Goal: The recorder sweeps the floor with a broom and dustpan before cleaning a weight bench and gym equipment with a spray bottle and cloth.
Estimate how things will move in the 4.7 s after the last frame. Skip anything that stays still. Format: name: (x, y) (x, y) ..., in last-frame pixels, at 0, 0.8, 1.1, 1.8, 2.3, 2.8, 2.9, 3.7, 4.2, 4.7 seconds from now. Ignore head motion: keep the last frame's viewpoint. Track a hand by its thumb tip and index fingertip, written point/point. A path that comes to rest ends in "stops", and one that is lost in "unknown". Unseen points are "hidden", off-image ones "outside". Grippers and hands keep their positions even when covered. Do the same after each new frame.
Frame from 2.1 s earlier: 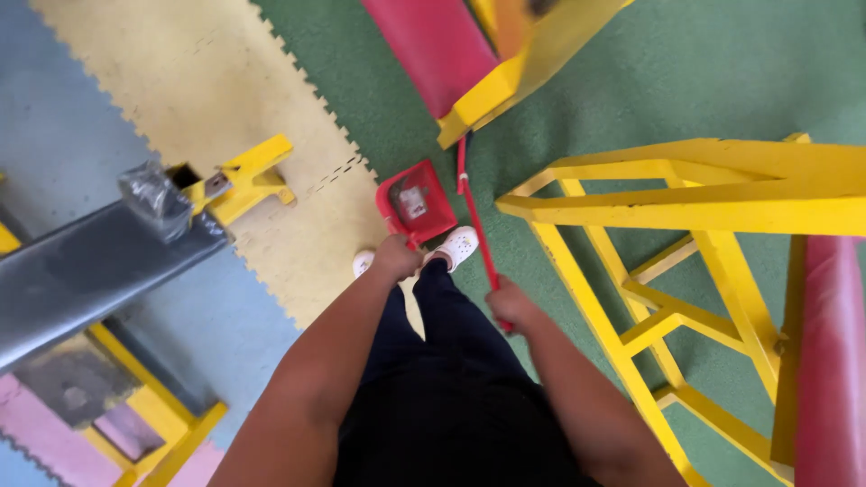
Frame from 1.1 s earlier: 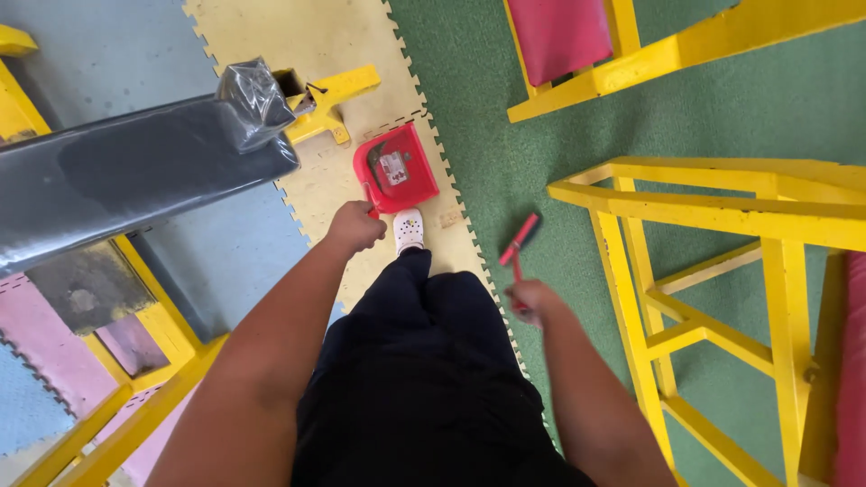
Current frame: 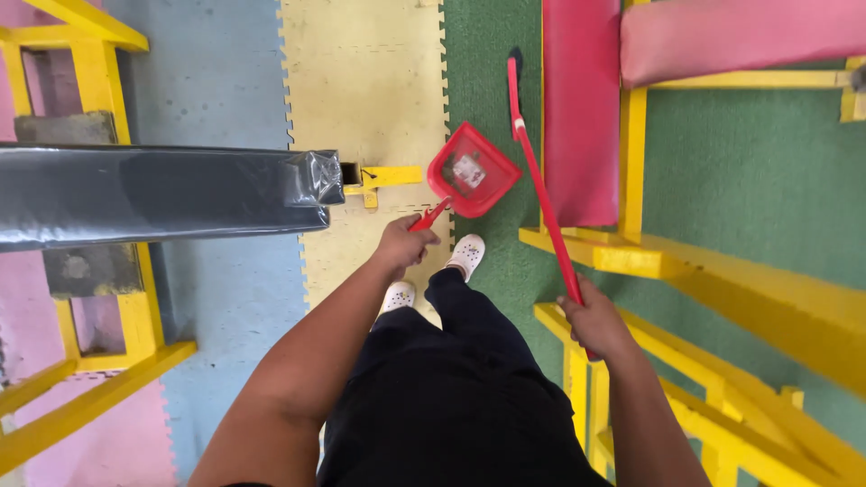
red dustpan: (472, 172) (356, 22) (303, 32) outside outside outside outside outside outside outside
red broom: (541, 196) (472, 27) (432, 18) outside outside outside outside outside outside outside
left hand: (435, 239)/(427, 218) (366, 96)/(357, 89) (324, 80)/(321, 80) outside/(296, 17) outside outside outside outside/(273, 17) outside/(200, 6) (177, 0)/(182, 17)
right hand: (559, 300)/(572, 273) (523, 102)/(531, 88) (496, 71)/(493, 64) outside outside outside outside outside outside outside

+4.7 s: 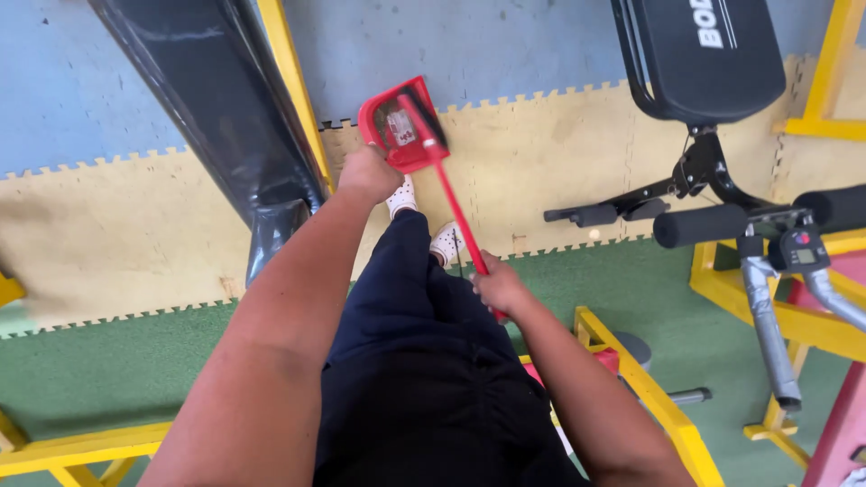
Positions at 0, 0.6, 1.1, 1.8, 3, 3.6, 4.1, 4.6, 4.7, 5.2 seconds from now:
red dustpan: (402, 129) (360, 96) (354, 30) (349, 45) (409, 221) (429, 279) (409, 274) (352, 197) (351, 192) (362, 196)
red broom: (453, 206) (550, 112) outside outside (432, 35) (462, 210) (431, 26) outside (336, 15) (397, 109)
left hand: (394, 175)/(386, 163) (336, 172)/(320, 151) (395, 99)/(383, 93) (418, 164)/(390, 158) (492, 288)/(466, 290) (491, 300)/(471, 303) (479, 294)/(459, 293) (431, 215)/(412, 224) (427, 203)/(411, 211) (440, 200)/(422, 213)
right hand: (476, 273)/(482, 249) (601, 179)/(603, 157) (552, 69)/(544, 51) outside outside (530, 179)/(502, 164) outside (391, 5)/(394, 3) (385, 26)/(398, 21) (452, 24)/(438, 23)

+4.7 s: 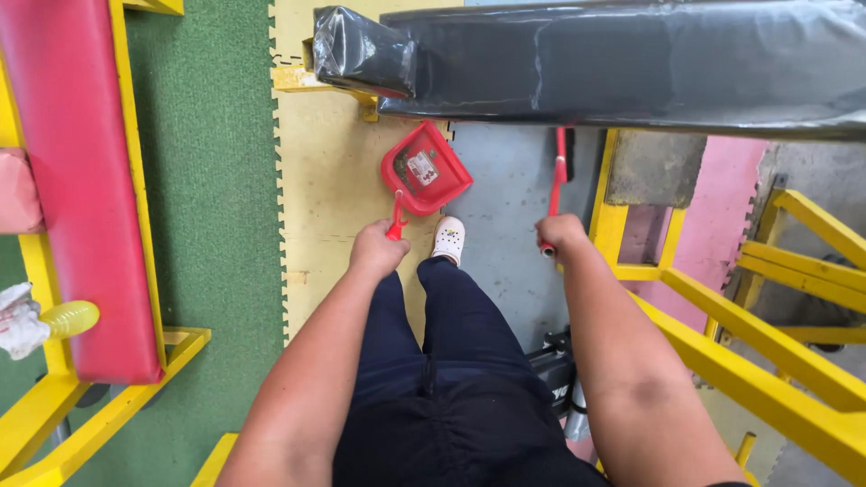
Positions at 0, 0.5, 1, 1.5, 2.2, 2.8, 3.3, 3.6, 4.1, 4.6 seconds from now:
red dustpan: (426, 169) (418, 179) (295, 267) (170, 358) (65, 312) outside outside outside outside outside
red broom: (556, 189) (490, 236) (406, 228) (271, 272) (67, 109) (115, 159) (29, 4) outside outside outside
left hand: (406, 243)/(394, 220) (404, 254)/(389, 229) (308, 371)/(291, 351) (244, 388)/(237, 375) (163, 363)/(160, 357) (86, 261)/(88, 262) (35, 187)/(30, 172) outside outside outside
right hand: (537, 224)/(539, 237) (545, 298)/(542, 281) (492, 251)/(487, 226) (336, 295)/(340, 278) (155, 105)/(175, 105) (192, 180)/(206, 173) (137, 38)/(170, 41) outside outside outside

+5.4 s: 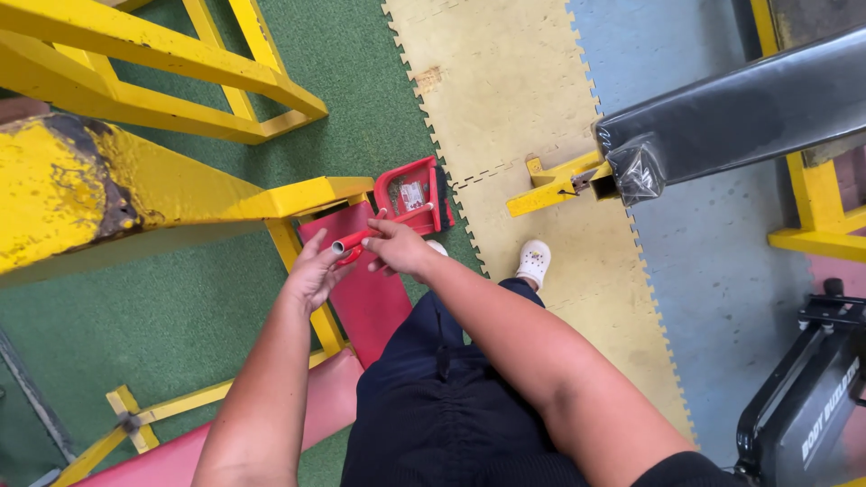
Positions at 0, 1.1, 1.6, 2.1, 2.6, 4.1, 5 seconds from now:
red broom: (401, 219) (425, 189) stops
yellow spray bottle: (423, 460) (423, 460) (423, 460) (423, 460) (422, 465) (854, 447) outside
white cloth with red marks: (411, 479) (411, 479) (411, 479) (411, 479) (418, 471) outside outside
left hand: (341, 246)/(323, 231) (618, 389)/(641, 363) (574, 436)/(597, 448) outside outside outside outside
right hand: (364, 242)/(369, 222) (607, 394)/(630, 389) (542, 424)/(558, 442) outside outside outside outside

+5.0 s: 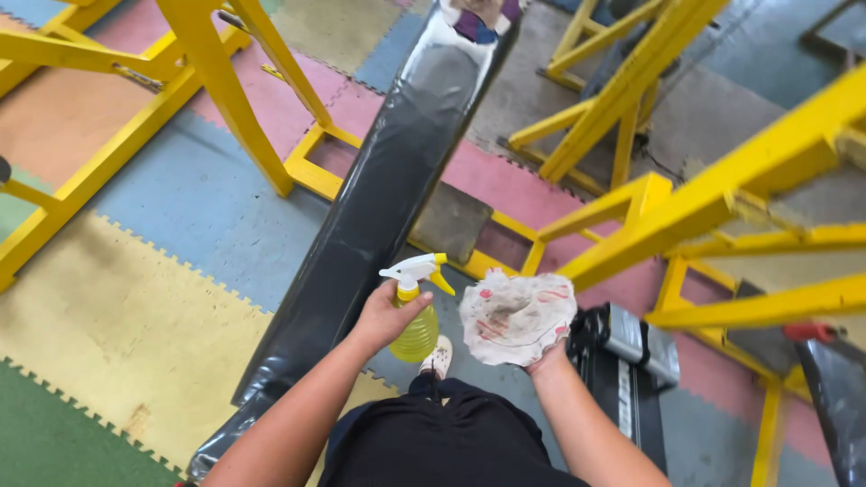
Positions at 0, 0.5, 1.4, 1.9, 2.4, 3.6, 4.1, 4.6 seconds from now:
yellow spray bottle: (413, 314) (416, 233) (386, 127) (389, 146) (403, 133) (374, 146) (362, 140) (366, 142)
white cloth with red marks: (517, 317) (501, 175) (485, 48) (429, 99) (434, 43) (411, 90) (391, 119) (403, 78)
left hand: (429, 294)/(421, 282) (431, 218)/(415, 188) (403, 101)/(391, 100) (402, 128)/(389, 132) (409, 113)/(401, 116) (389, 131)/(381, 119) (377, 123)/(370, 117) (378, 126)/(375, 121)
right hand: (554, 263)/(514, 255) (531, 134)/(482, 139) (497, 41)/(494, 41) (423, 124)/(414, 104) (433, 62)/(430, 41) (414, 112)/(399, 100) (390, 147)/(377, 137) (397, 99)/(390, 94)

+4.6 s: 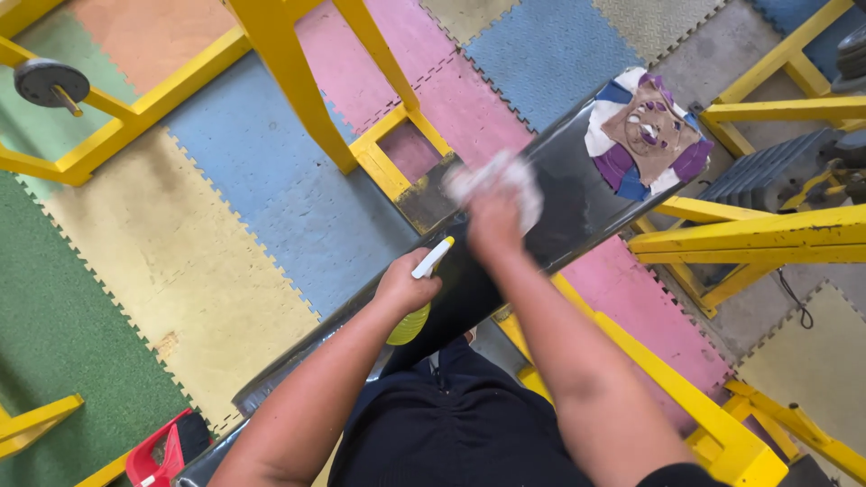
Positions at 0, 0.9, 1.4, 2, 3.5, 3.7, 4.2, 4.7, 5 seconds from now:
yellow spray bottle: (411, 300) (431, 299) (456, 299) (459, 306) (561, 228) (503, 256) (511, 267) (480, 279) (471, 282)
white cloth with red marks: (495, 191) (477, 251) (512, 271) (505, 273) (860, 105) (677, 104) (663, 126) stops
purple, blue and brown patchwork cloth: (647, 134) (647, 134) (647, 134) (647, 134) (619, 165) (552, 197) (542, 216) (609, 160) (514, 223)
left hand: (435, 279)/(435, 263) (462, 277)/(462, 256) (484, 282)/(483, 266) (484, 278)/(479, 269) (595, 201)/(597, 182) (532, 229)/(534, 206) (545, 243)/(546, 219) (507, 254)/(510, 236) (497, 255)/(496, 240)
right hand: (478, 214)/(473, 199) (490, 287)/(475, 266) (504, 295)/(498, 276) (509, 293)/(503, 282) (835, 134)/outside (634, 144)/(675, 97) (592, 215)/(543, 224) (598, 195)/(603, 160) (510, 259)/(497, 238)

